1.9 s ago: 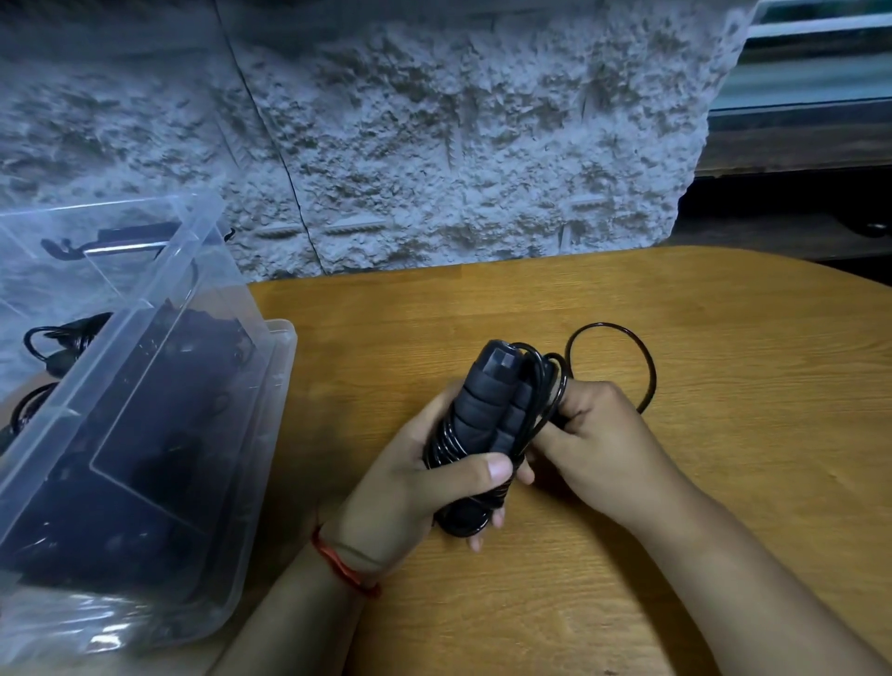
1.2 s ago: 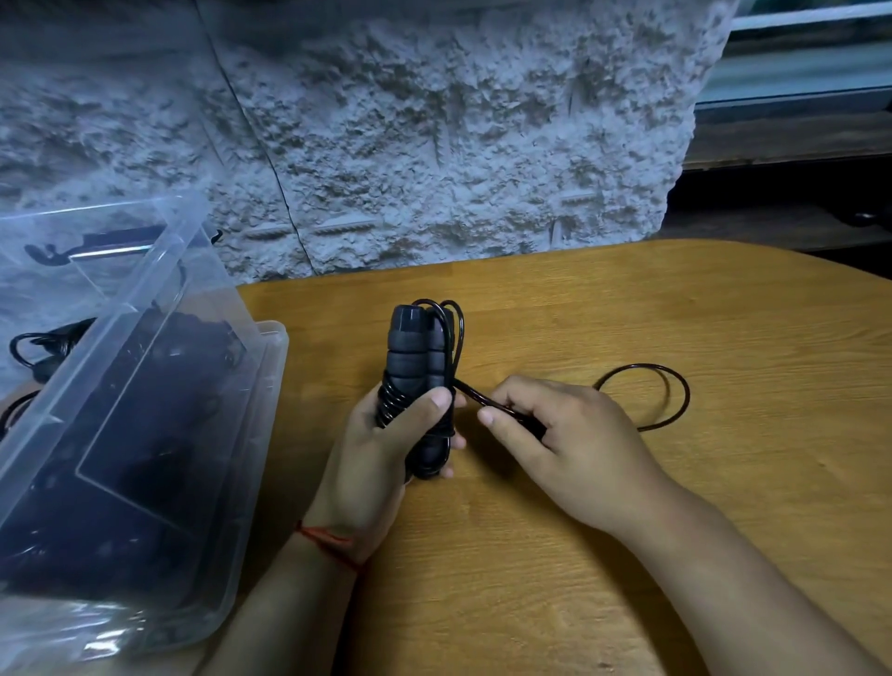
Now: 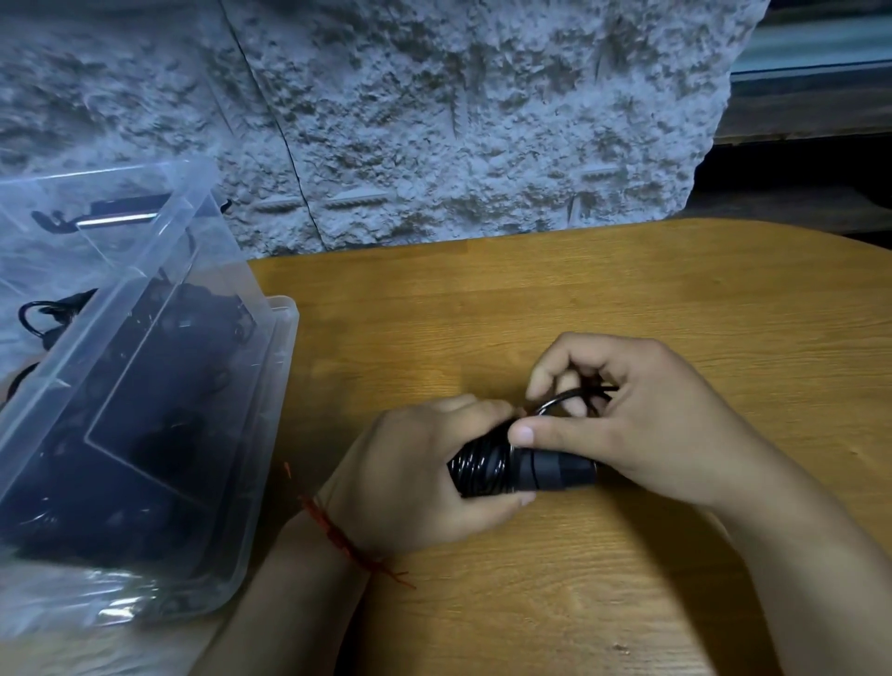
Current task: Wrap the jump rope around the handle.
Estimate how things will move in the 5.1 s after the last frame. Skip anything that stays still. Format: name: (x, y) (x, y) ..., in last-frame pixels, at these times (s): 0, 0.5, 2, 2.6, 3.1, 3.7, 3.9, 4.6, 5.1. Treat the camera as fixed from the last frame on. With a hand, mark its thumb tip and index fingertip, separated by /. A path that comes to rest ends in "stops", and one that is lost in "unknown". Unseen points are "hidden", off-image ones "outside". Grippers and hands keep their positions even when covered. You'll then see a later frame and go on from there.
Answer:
black jump rope: (495, 464) (525, 467) (418, 368) (490, 410) (491, 395) (500, 369) (507, 361) (519, 410) (516, 413)
left hand: (532, 489)/(520, 426) (562, 505)/(540, 414) (411, 336)/(447, 337) (465, 391)/(526, 392) (483, 411)/(514, 365) (461, 375)/(457, 372) (472, 373)/(477, 366) (468, 386)/(475, 386) (458, 377)/(474, 369)
right hand: (520, 434)/(542, 411) (530, 407)/(577, 424) (506, 394)/(512, 329) (489, 395)/(470, 374) (517, 375)/(470, 359) (503, 375)/(472, 345) (501, 372)/(479, 330) (476, 450)/(477, 366) (473, 431)/(482, 380)

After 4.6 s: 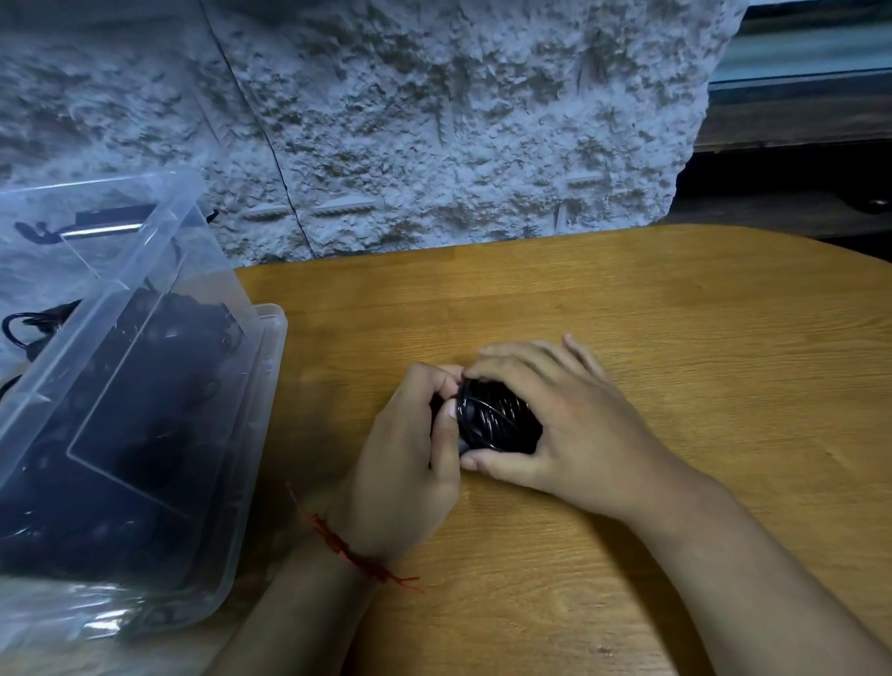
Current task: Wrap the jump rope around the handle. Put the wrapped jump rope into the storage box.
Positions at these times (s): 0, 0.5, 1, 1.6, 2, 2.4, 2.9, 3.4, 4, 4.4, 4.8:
black jump rope: (502, 417) (499, 420) (492, 414) (500, 392) (506, 392) (521, 384) (515, 401) (521, 368) (462, 340) (420, 304) outside
left hand: (451, 394)/(458, 394) (441, 385)/(458, 377) (429, 370)/(435, 376) (422, 370)/(433, 379) (424, 377)/(434, 383) (449, 370)/(455, 360) (479, 396)/(481, 376) (462, 366)/(515, 382) (415, 351)/(389, 317) (348, 321)/(295, 282) unknown
right hand: (459, 457)/(461, 374) (456, 439)/(465, 388) (477, 424)/(484, 403) (460, 399)/(508, 384) (467, 399)/(514, 387) (491, 390)/(538, 384) (475, 421)/(517, 367) (547, 347)/(555, 281) (509, 351)/(500, 330) (486, 315)/(489, 264) unknown

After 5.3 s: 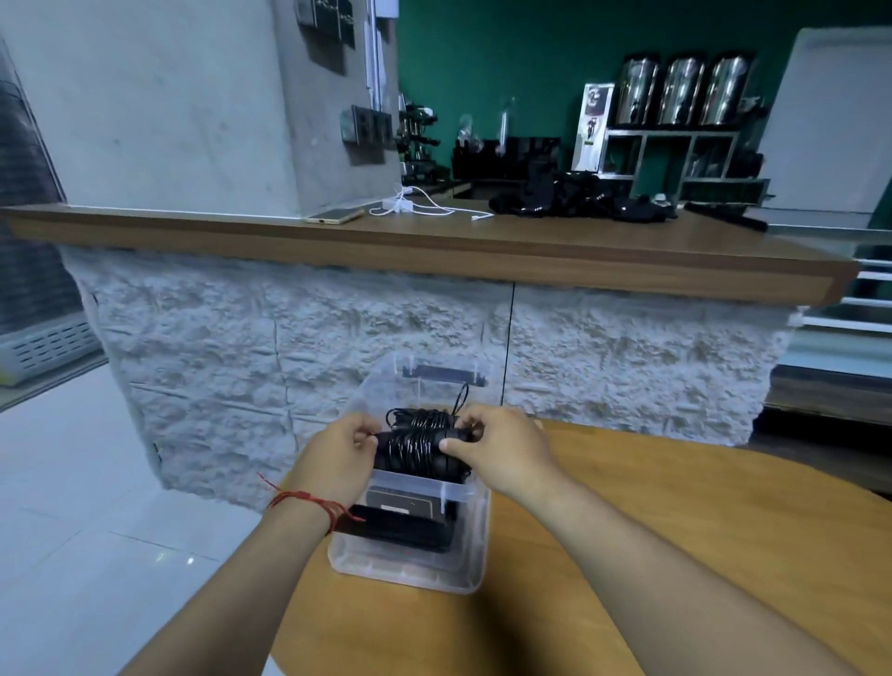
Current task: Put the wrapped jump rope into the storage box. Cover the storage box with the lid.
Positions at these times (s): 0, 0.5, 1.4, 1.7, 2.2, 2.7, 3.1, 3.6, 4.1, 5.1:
black jump rope: (418, 453) (430, 367) (423, 371) (432, 387) (770, 518) stops
clear plastic storage box: (418, 467) (418, 467) (418, 467) (418, 467) (418, 467) (428, 448) (533, 458) (712, 523) (691, 539) (687, 550)
clear plastic lid with black handle: (415, 527) (415, 527) (415, 527) (415, 527) (415, 527) (415, 527) (415, 527) (415, 527) (415, 527) (426, 495)
left hand: (367, 437)/(380, 435) (359, 437)/(365, 406) (362, 430)/(372, 418) (363, 434)/(373, 422) (366, 430)/(369, 411) (357, 416)/(364, 424) (467, 384)/(469, 367) (695, 498)/(657, 531) (611, 472)/(601, 483) (364, 511)/(349, 498)
right hand: (439, 436)/(458, 431) (454, 356)/(462, 358) (445, 356)/(441, 353) (468, 381)/(462, 377) (478, 375)/(487, 348) (490, 439)/(481, 434) (580, 503)/(568, 487) (725, 564)/(739, 547) (687, 590)/(684, 588) (462, 517)/(486, 504)

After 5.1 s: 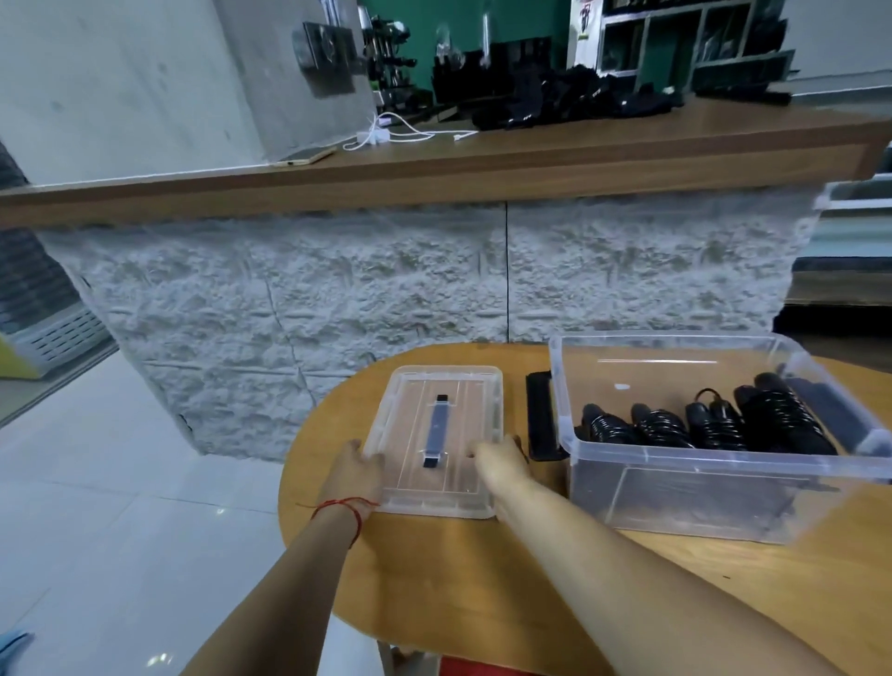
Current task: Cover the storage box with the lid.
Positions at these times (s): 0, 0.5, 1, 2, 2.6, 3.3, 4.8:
clear plastic lid with black handle: (438, 435) (396, 412) (631, 270) (711, 343) (729, 398) (701, 397) (711, 399)
left hand: (377, 456)/(363, 446) (319, 448)/(343, 465) (502, 219)/(473, 181) (642, 349)/(622, 322) (647, 464)/(625, 421) (490, 390)/(504, 398) (734, 394)/(697, 353)
right hand: (472, 451)/(496, 436) (450, 423)/(449, 420) (749, 271)/(744, 261) (842, 336)/(795, 319) (799, 443)/(806, 439) (641, 392)/(641, 353) outside/(862, 429)

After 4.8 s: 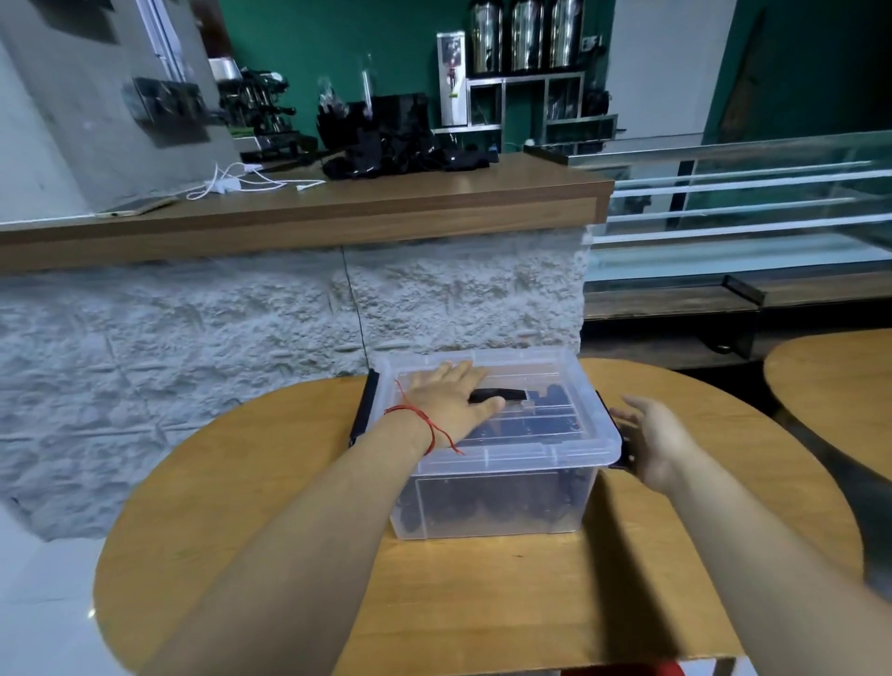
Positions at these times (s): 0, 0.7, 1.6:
clear plastic lid with black handle: (491, 404) (491, 404) (470, 405)
left hand: (501, 397)/(485, 366) (495, 395)/(481, 364) (494, 386)/(438, 370)
right hand: (620, 401)/(603, 414) (550, 393)/(564, 374) (521, 419)/(524, 417)

